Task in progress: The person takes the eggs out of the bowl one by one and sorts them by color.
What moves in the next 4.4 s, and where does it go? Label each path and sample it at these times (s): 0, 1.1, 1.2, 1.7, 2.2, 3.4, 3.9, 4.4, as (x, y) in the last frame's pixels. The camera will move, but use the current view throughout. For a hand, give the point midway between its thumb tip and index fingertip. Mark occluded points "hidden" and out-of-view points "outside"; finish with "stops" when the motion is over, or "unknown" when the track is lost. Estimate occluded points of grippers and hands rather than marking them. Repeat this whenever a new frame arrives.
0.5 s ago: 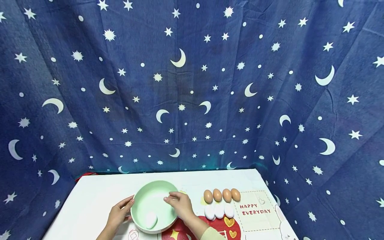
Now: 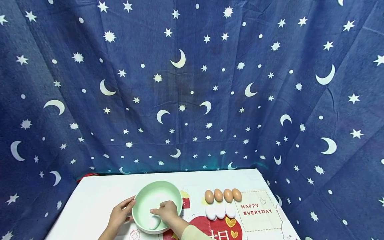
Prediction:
white egg: (152, 221) (151, 222) (151, 222) (151, 223) (152, 222) (153, 215) (165, 216) (176, 216)
right hand: (156, 210) (151, 218) (150, 218) (150, 218) (150, 218) (153, 212) (164, 212) (176, 215)

